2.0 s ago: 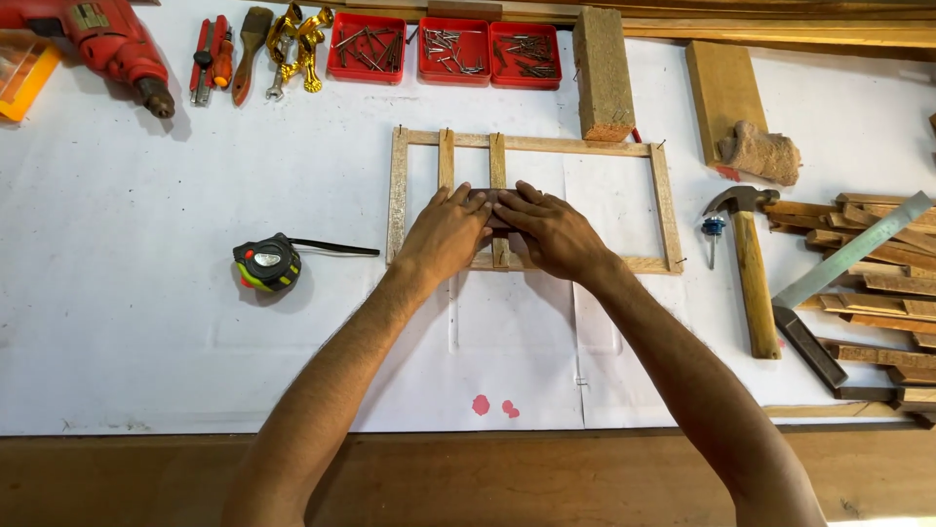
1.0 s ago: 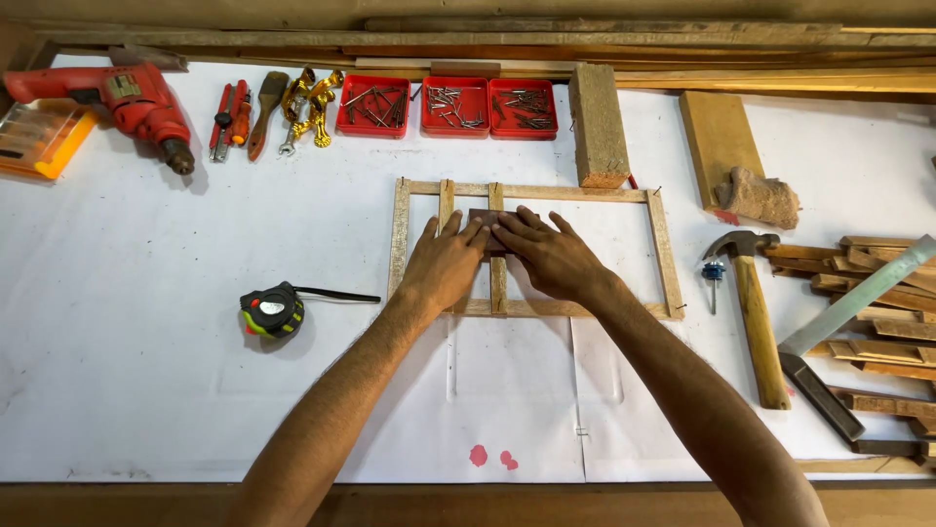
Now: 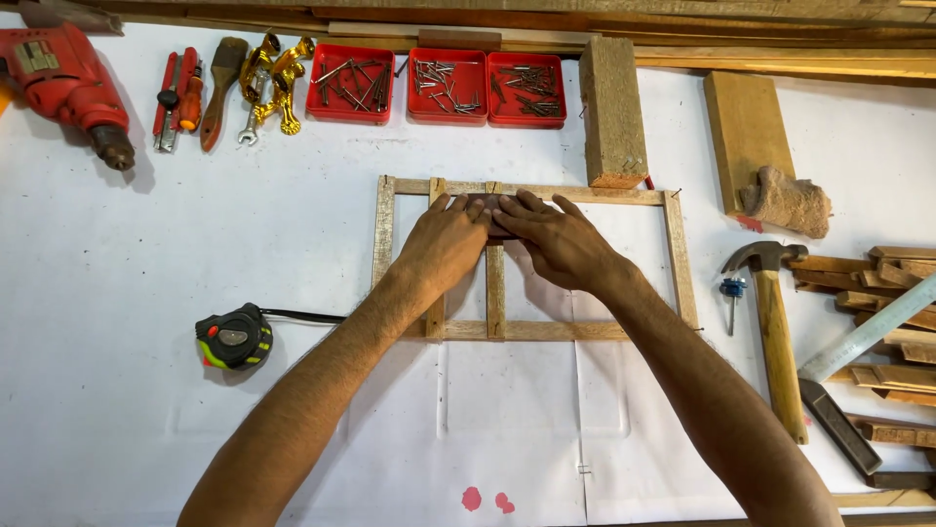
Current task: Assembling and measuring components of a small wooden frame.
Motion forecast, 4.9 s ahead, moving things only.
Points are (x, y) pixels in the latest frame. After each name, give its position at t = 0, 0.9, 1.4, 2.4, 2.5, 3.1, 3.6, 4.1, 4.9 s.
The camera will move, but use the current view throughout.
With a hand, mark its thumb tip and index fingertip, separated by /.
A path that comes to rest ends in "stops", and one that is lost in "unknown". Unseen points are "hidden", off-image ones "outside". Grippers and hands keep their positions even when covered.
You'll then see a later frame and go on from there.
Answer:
folded sandpaper: (496, 217) (491, 270) (498, 221) (500, 257) (502, 244) (500, 223) (497, 269) (499, 224) (470, 342)
left hand: (473, 238)/(480, 213) (467, 289)/(478, 264) (473, 245)/(482, 225) (472, 278)/(485, 254) (478, 264)/(484, 241) (469, 254)/(479, 228) (484, 294)/(480, 263) (488, 245)/(485, 221) (441, 251)/(443, 259)
right hand: (525, 235)/(495, 216) (529, 299)/(490, 271) (526, 236)/(496, 225) (538, 282)/(500, 254) (539, 267)/(503, 241) (529, 249)/(500, 219) (534, 303)/(498, 267) (528, 242)/(497, 215) (516, 319)/(521, 357)

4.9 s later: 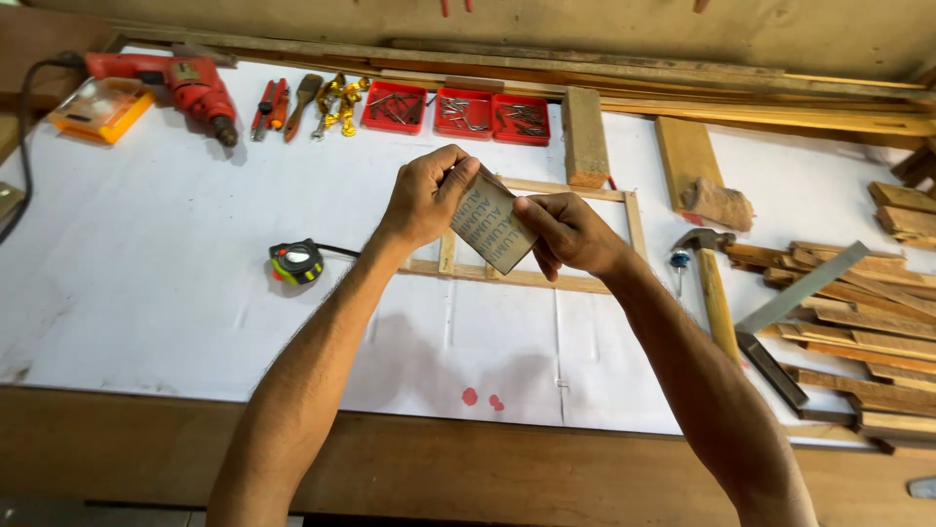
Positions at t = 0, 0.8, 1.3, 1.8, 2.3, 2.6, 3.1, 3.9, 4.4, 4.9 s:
folded sandpaper: (491, 220) (201, 340) (220, 352) (205, 338) stops
black and green tape measure: (295, 263) hidden hidden (310, 317) (313, 307) stops
left hand: (476, 161)/(474, 178) (173, 314)/(171, 327) (201, 334)/(176, 316) (313, 353)/(294, 318) (371, 258)/(364, 239) (494, 229)/(488, 207) (701, 246)/(704, 219) (932, 392)/(925, 362) (929, 372)/outside (921, 346)/(909, 343)
right hand: (520, 202)/(523, 244) (232, 311)/(266, 323) (255, 312)/(272, 296) (314, 344)/(306, 300) (391, 276)/(395, 243) (522, 247)/(527, 221) (743, 265)/(752, 243) outside outside outside

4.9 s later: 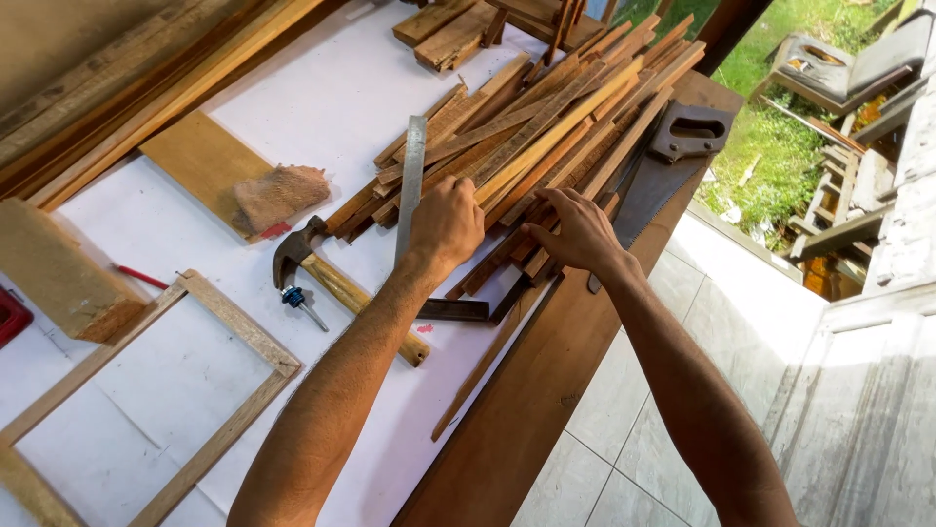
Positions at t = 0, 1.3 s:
thin wooden strip: (553, 132) outside
left hand: (473, 204)/(466, 207) outside
right hand: (525, 230)/(538, 189) outside

